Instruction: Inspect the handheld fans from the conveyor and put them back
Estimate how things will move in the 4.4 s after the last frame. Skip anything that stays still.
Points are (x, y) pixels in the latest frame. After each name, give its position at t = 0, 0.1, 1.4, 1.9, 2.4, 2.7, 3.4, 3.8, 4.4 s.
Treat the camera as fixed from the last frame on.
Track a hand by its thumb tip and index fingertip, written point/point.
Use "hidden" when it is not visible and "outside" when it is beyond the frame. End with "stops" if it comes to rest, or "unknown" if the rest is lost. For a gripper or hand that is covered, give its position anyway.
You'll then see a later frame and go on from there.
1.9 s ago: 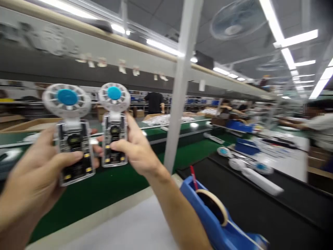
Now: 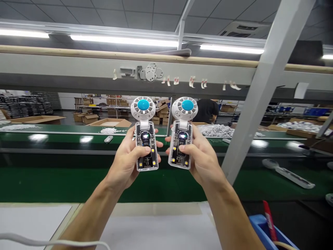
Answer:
white handheld fan with blue hub: (145, 133) (145, 133) (125, 146) (44, 137) (95, 140) (133, 143) (141, 177) (133, 176) (82, 180)
white handheld fan with blue hub: (182, 133) (183, 132) (185, 151) (181, 153) (177, 154) (166, 147) (165, 171) (156, 171) (146, 170)
left hand: (155, 146)/(149, 128) (155, 147)/(149, 128) (141, 145)/(133, 138) (76, 124)/(70, 134) unknown
right hand: (177, 144)/(179, 120) (177, 145)/(179, 120) (168, 145)/(175, 140) unknown

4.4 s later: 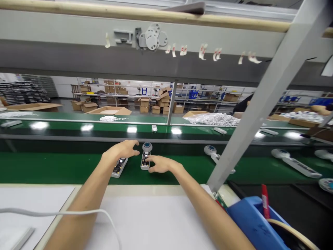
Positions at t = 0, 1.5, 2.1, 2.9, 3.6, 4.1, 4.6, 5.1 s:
white handheld fan with blue hub: (217, 158) (189, 161) (167, 132) (159, 127) (157, 126) (155, 121) (152, 125) (158, 140)
left hand: (139, 152)/(138, 144) (142, 153)/(143, 144) (151, 147)/(151, 131) (164, 163)/(165, 114) (165, 168)/(165, 113) (164, 168)/(165, 110) (165, 174)/(167, 114) (151, 140)/(152, 124)
right hand: (150, 171)/(144, 161) (185, 158)/(188, 159) (171, 139)/(168, 129) (163, 144)/(161, 117) (162, 148)/(160, 114) (162, 144)/(163, 112) (163, 137)/(159, 120) unknown

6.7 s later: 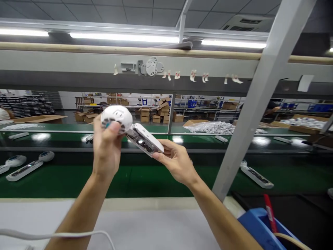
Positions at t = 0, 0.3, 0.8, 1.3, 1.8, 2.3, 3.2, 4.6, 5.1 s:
white handheld fan with blue hub: (131, 131) (126, 136) (138, 156) (131, 168) (127, 165) (13, 165) stops
white handheld fan with blue hub: (245, 175) (245, 175) (177, 173) (168, 161) (171, 140) (167, 136) (169, 137) (177, 141) hidden
left hand: (124, 123)/(121, 114) (141, 130)/(137, 131) (147, 152)/(142, 143) (137, 160)/(132, 155) (137, 148)/(138, 144) (169, 171)/(164, 124) (166, 174)/(167, 125) (168, 178)/(176, 130) (164, 168)/(167, 150)
right hand: (152, 156)/(150, 143) (146, 162)/(140, 153) (174, 173)/(178, 171) (165, 165)/(167, 164) (170, 145)/(170, 138) (163, 147)/(165, 126) (165, 156)/(166, 122) (172, 145)/(167, 135) unknown

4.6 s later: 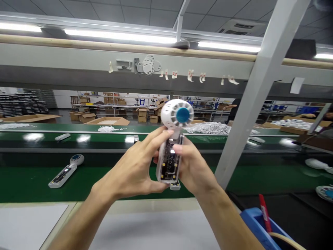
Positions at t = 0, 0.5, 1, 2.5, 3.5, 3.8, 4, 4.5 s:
white handheld fan with blue hub: (173, 141) hidden hidden (155, 176) (155, 176) (155, 176) (150, 170) (130, 171)
white handheld fan with blue hub: (175, 185) (175, 185) (152, 175) (138, 146) (151, 139) (166, 132) (165, 134) (162, 138)
left hand: (164, 180)/(172, 130) (161, 168)/(163, 150) (159, 170)/(149, 170) (151, 133)/(151, 134) (150, 135)/(149, 132) (164, 184)/(159, 170) (153, 181)/(150, 168) (133, 176)/(128, 177)

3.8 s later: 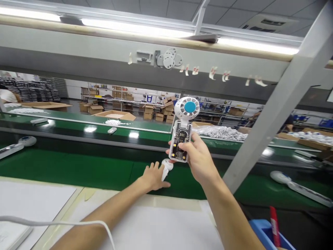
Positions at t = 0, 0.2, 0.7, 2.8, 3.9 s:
white handheld fan with blue hub: (166, 169) (158, 166) (137, 165) (95, 163) (95, 163)
white handheld fan with blue hub: (183, 130) (184, 132) (183, 136) (224, 162) (164, 169)
left hand: (168, 182)/(163, 167) (156, 177)/(155, 164) (137, 170)/(132, 170) (140, 137)/(144, 138) (149, 137)/(150, 140)
right hand: (177, 142)/(181, 134) (175, 145)/(179, 136) (176, 152)/(173, 133) (208, 155)/(202, 152) (161, 160)/(163, 149)

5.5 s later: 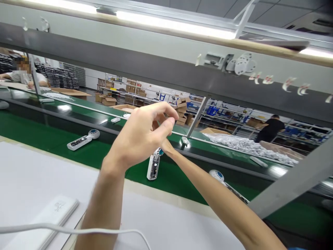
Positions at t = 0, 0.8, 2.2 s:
left hand: (173, 120)/(179, 121) (174, 122)/(176, 121) (224, 147)/(197, 167)

